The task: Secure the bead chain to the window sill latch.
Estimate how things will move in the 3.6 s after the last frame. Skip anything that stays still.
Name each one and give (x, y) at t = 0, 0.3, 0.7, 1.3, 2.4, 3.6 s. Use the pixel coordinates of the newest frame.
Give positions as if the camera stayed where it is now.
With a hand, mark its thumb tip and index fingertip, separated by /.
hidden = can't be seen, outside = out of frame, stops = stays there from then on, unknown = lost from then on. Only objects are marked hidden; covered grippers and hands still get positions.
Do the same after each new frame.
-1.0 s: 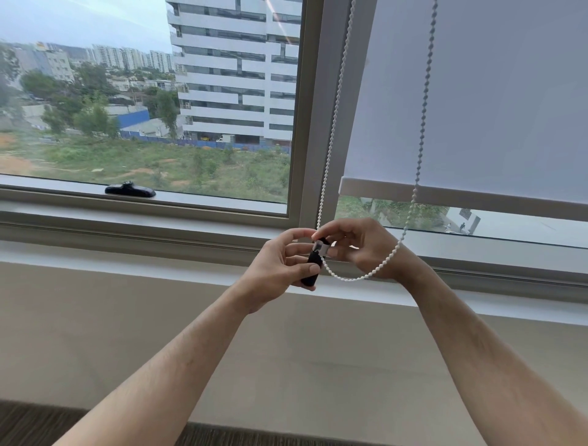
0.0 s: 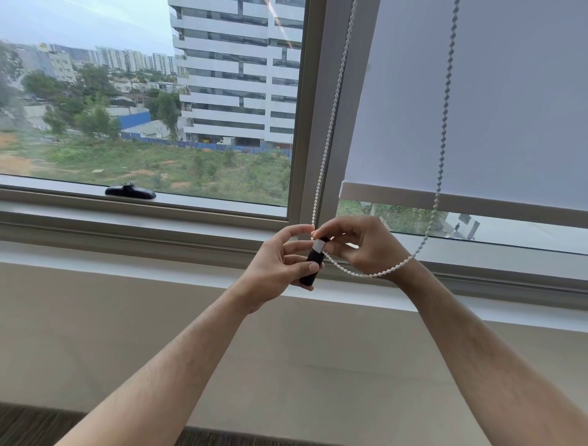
white bead chain: (356, 274) (350, 268) (346, 267) (346, 270) (335, 276) (313, 273)
black latch with silver clip: (314, 261) (313, 262) (312, 262) (311, 263) (311, 274) (310, 292)
left hand: (317, 268)/(314, 231) (318, 267)/(310, 220) (316, 266)/(302, 240) (314, 267)/(298, 252) (315, 279)/(301, 264) (313, 303)/(302, 285)
right hand: (326, 246)/(316, 237) (326, 248)/(316, 240) (325, 247)/(316, 239) (321, 250)/(314, 239) (321, 257)/(322, 249) (309, 292)/(314, 272)

